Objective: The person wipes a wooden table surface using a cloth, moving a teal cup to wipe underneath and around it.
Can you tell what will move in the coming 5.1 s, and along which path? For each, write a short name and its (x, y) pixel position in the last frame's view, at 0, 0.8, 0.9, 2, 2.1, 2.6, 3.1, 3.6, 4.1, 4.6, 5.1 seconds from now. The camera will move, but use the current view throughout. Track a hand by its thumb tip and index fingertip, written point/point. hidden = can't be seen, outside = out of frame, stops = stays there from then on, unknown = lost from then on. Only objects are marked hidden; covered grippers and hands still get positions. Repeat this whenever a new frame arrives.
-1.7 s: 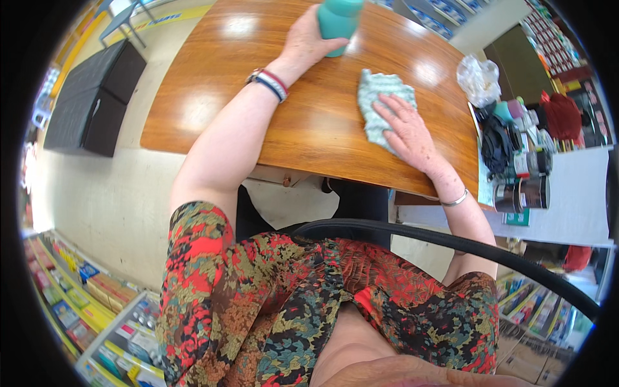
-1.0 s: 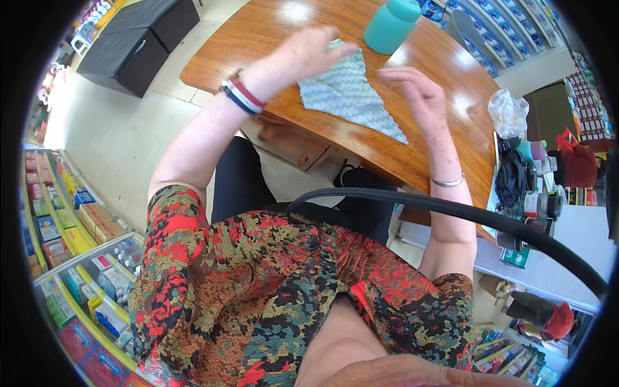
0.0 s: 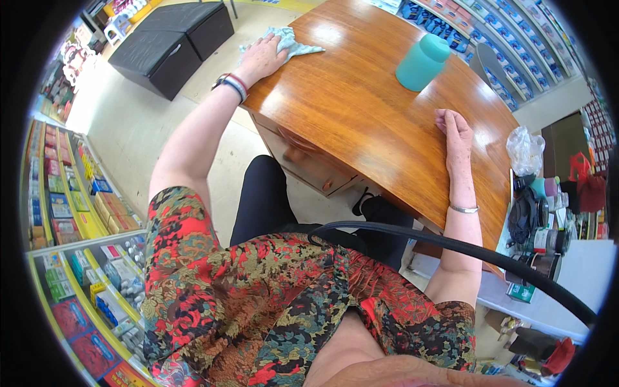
teal lidded cup: (422, 64) (422, 64) (422, 64) (422, 64) (422, 64) (422, 64) (422, 64) (412, 59) (385, 36) (390, 45) (396, 49)
light green striped cloth: (281, 45) (322, 50) (331, 49) (311, 25) (306, 34) (408, 131) (434, 147) (422, 128) (407, 81) (464, 121) (449, 80)
left hand: (288, 51)/(279, 37) (319, 66)/(327, 45) (327, 63)/(336, 44) (311, 31)/(309, 17) (304, 42)/(304, 25) (403, 153)/(415, 125) (412, 80)/(405, 63) (421, 77)/(408, 49) (393, 53)/(372, 27) (399, 60)/(379, 36) (403, 62)/(383, 39)
right hand: (446, 112)/(437, 110) (441, 117)/(432, 116) (442, 117)/(433, 115) (444, 118)/(436, 119) (445, 115)/(435, 116) (454, 108)/(445, 105) (439, 132)/(439, 115) (420, 135)/(404, 120) (389, 82)/(387, 67) (451, 113)/(453, 102) (438, 69)/(438, 62)

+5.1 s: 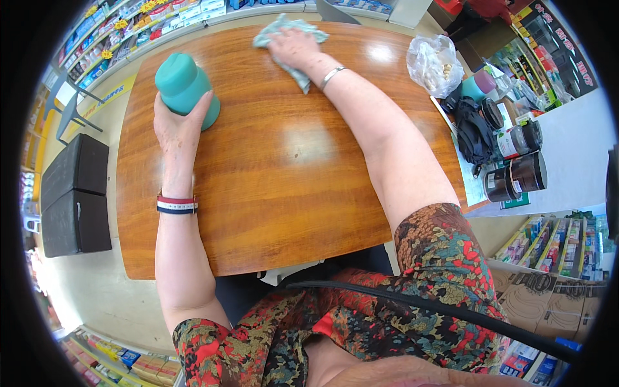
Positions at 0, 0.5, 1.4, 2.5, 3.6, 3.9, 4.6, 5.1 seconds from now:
teal lidded cup: (187, 89) (192, 84) (196, 90) (219, 95) (223, 131) stops
light green striped cloth: (290, 43) (395, 44) (419, 122) (427, 145) (391, 181) (355, 112) (280, 195) (389, 105)
left hand: (209, 90)/(176, 82) (210, 93)/(178, 83) (214, 83)/(181, 73) (230, 86)/(204, 68) (162, 62)/(150, 52) (141, 69)/(146, 55) (161, 64)/(158, 55) (158, 62)/(156, 49)
right hand: (270, 42)/(268, 31) (383, 32)/(389, 28) (403, 115)/(405, 94) (413, 150)/(412, 127) (384, 206)/(370, 184) (337, 123)/(325, 102) (290, 218)/(263, 208) (365, 104)/(363, 83)

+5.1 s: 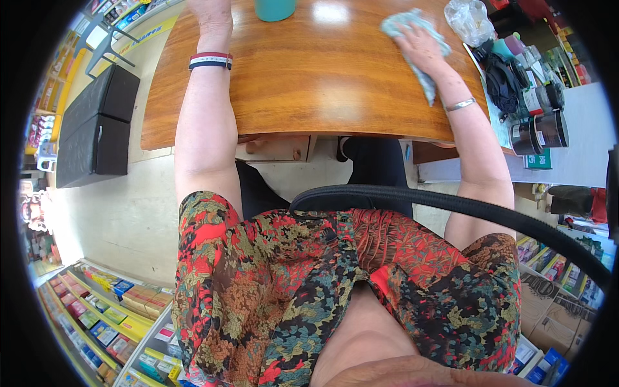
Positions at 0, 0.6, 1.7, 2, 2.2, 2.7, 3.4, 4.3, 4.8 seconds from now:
teal lidded cup: (276, 8) (276, 8) (276, 8) (276, 8) outside (337, 0) (381, 16) (385, 23) (385, 23)
light green striped cloth: (416, 43) (318, 76) (204, 53) (268, 92) (201, 92) (184, 74) outside outside outside
left hand: outside (301, 40)/(271, 21) (216, 45)/(191, 32) (282, 102)/(274, 65) (205, 95)/(196, 73) (185, 75)/(178, 57) outside outside outside
right hand: (393, 37)/(393, 22) (365, 6)/(350, 3) (348, 13)/(344, 6) (277, 13)/outside (244, 6)/outside (328, 18)/outside (409, 13)/outside (412, 16)/(412, 5) (413, 21)/(414, 10)

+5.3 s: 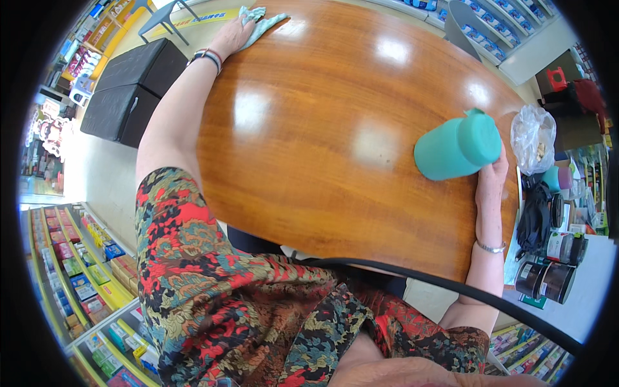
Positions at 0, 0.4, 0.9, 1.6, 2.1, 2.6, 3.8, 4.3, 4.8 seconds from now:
teal lidded cup: (457, 147) (457, 147) (457, 147) (457, 147) (457, 147) (458, 122) (385, 68) (390, 73) (385, 72)
light green striped cloth: (254, 26) (242, 119) (347, 138) (391, 196) (463, 220) (436, 199) (464, 171) (487, 96) (422, 71)
left hand: (250, 24)/(248, 23) (247, 119)/(246, 88) (349, 138)/(358, 117) (402, 206)/(409, 172) (473, 214)/(477, 190) (455, 150)/(440, 84) (403, 92)/(370, 47) (409, 99)/(379, 53) (404, 97)/(374, 54)
right hand: (481, 141)/(483, 125) (482, 128)/(483, 113) (487, 123)/(491, 111) (502, 128)/(506, 118) (497, 207)/(505, 188) (421, 220)/(421, 197) (446, 190)/(442, 168) (473, 91)/(475, 80) (402, 87)/(397, 67)

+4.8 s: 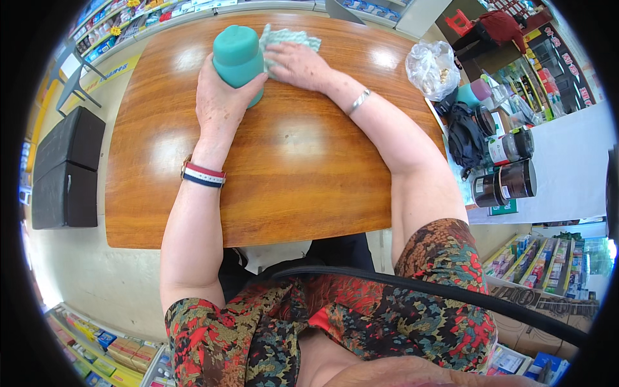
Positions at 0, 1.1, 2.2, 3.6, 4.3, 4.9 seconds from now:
teal lidded cup: (239, 62) (235, 67) (239, 56) (265, 68) stops
light green striped cloth: (288, 48) (369, 51) (383, 159) (356, 143) (230, 46) (161, 76)
left hand: (263, 75)/(225, 51) (264, 73)/(228, 50) (263, 66)/(224, 45) (185, 130)/(145, 119) (212, 246)/(194, 245) (210, 247)/(194, 245)
right hand: (272, 71)/(264, 55) (354, 54)/(357, 41) (377, 187)/(365, 162) (356, 170)/(341, 148) (211, 56)/(213, 42) (146, 97)/(143, 84)

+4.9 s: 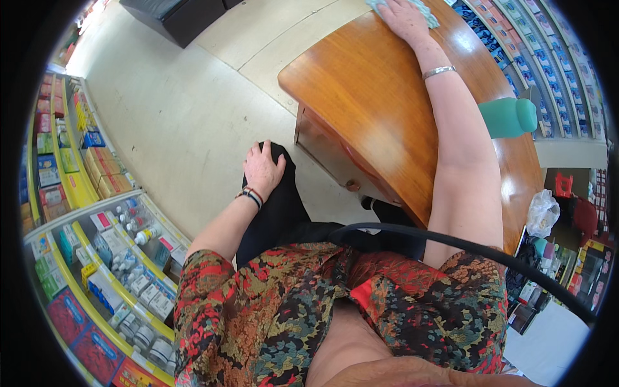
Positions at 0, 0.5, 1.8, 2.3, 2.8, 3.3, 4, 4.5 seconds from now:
light green striped cloth: (403, 10) (321, 86) (476, 222) (480, 254) (510, 207) (482, 192) (517, 186) (444, 177)
left hand: (280, 157)/(266, 141) (284, 151)/(272, 134) (284, 143)/(276, 125) (285, 142)/(276, 123) (285, 143)/(276, 124) (286, 144)/(276, 126) (285, 144)/(275, 125) (292, 148)/(282, 129)
right hand: (378, 6)/outside (308, 121)/(290, 99) (462, 226)/(469, 209) (462, 254)/(475, 240) (502, 200)/(510, 189) (465, 197)/(474, 176) (513, 179)/(519, 173) (424, 202)/(427, 173)

